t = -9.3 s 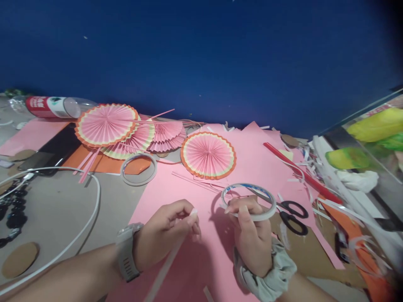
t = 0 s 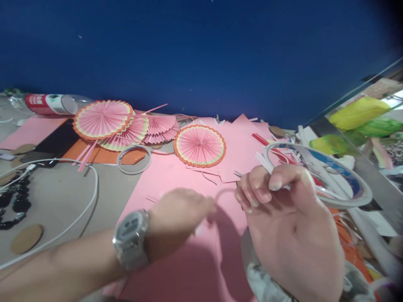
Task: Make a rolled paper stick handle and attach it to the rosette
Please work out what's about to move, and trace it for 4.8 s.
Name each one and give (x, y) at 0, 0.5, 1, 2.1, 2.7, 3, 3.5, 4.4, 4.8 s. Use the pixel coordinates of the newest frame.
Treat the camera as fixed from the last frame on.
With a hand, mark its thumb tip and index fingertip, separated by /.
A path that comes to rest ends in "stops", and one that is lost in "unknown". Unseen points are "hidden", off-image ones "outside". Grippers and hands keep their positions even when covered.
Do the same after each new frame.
white double-sided tape roll: (317, 174) (300, 175) (272, 171) (224, 211) (249, 214) (274, 199) (221, 208) (221, 214) (222, 214)
short white tape backing scrap: (200, 228) (201, 154) stops
thin pink paper strip: (152, 200) (198, 220) (205, 192) (202, 198) (201, 202) (202, 202) (202, 205) stops
left hand: (203, 213)/(206, 217) (189, 221)/(190, 215) (212, 240)/(216, 236) (197, 236)/(200, 235) (190, 237)/(197, 242) (196, 254)/(205, 235) outside/(200, 252) outside/(199, 255) outside/(200, 256)
right hand: (293, 170)/(275, 192) (277, 173)/(264, 192) (256, 171)/(233, 170) (221, 234)/(214, 231) (211, 218)/(209, 221) (242, 210)/(237, 218) (204, 234)/(204, 240) (199, 239)/(204, 243) (199, 239)/(200, 243)

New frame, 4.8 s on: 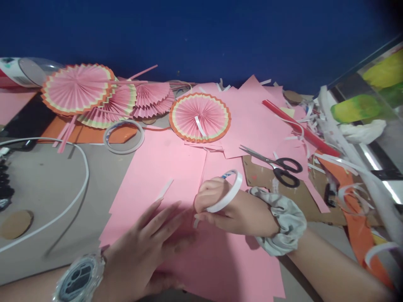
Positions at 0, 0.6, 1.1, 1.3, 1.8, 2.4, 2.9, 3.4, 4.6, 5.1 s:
white double-sided tape roll: (224, 190) (225, 190) (225, 190) (225, 191) (226, 191) (227, 193) (228, 199) (228, 199) (235, 190) (229, 183)
thin pink paper strip: (200, 183) (200, 183) (201, 183) (201, 183) (201, 183) (201, 182) (201, 179) (202, 179) (200, 175) (201, 167)
left hand: (183, 284)/(201, 232) (182, 277)/(201, 231) (183, 276)/(198, 231) (182, 268)/(196, 227) (179, 265)/(196, 230) (184, 263)/(198, 225) (182, 269)/(195, 226) (184, 274)/(196, 228) stops
right hand: (199, 216)/(201, 220) (198, 213)/(201, 219) (198, 214)/(200, 219) (200, 213)/(199, 219) (199, 213)/(201, 218) (197, 211)/(202, 213) (201, 204)/(200, 206) (200, 201)/(199, 205) (201, 208)/(207, 206) (202, 192)/(202, 197)

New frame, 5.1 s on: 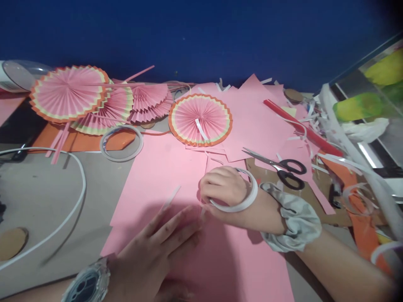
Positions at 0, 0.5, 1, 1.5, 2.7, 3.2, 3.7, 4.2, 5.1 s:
white double-sided tape roll: (234, 190) (234, 193) (233, 192) (232, 192) (234, 193) (232, 170) stops
thin pink paper strip: (205, 174) (202, 198) (202, 199) (203, 197) (199, 201) (201, 192) (202, 198) stops
left hand: (192, 287)/(204, 234) (192, 286)/(203, 235) (191, 289)/(203, 235) (194, 288)/(204, 227) stops
right hand: (206, 200)/(207, 204) (203, 197)/(202, 199) (203, 196)/(201, 196) (199, 204)/(193, 195) (201, 209)/(195, 199) (201, 195)/(203, 178) (197, 191)/(200, 178) stops

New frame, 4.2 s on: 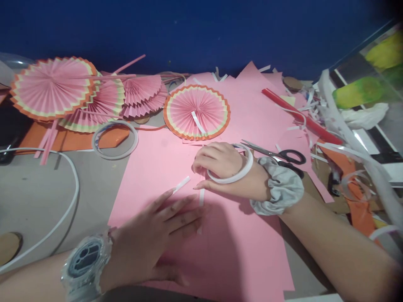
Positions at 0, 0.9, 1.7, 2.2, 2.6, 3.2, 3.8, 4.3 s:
white double-sided tape roll: (230, 164) (231, 163) (229, 164) (230, 164) (233, 156) (239, 164) (239, 163) (249, 174)
left hand: (191, 278)/(207, 223) (190, 279)/(207, 222) (191, 274)/(204, 220) (192, 275)/(202, 209) (190, 278)/(202, 214) (188, 279)/(202, 214) (189, 273)/(202, 214) (192, 265)/(201, 213)
right hand: (195, 187)/(199, 172) (195, 185)/(200, 173) (193, 185)/(199, 174) (194, 188)/(199, 176) (196, 169)/(204, 162) (193, 168)/(196, 159) (194, 167)/(197, 160) (199, 178)/(202, 166)

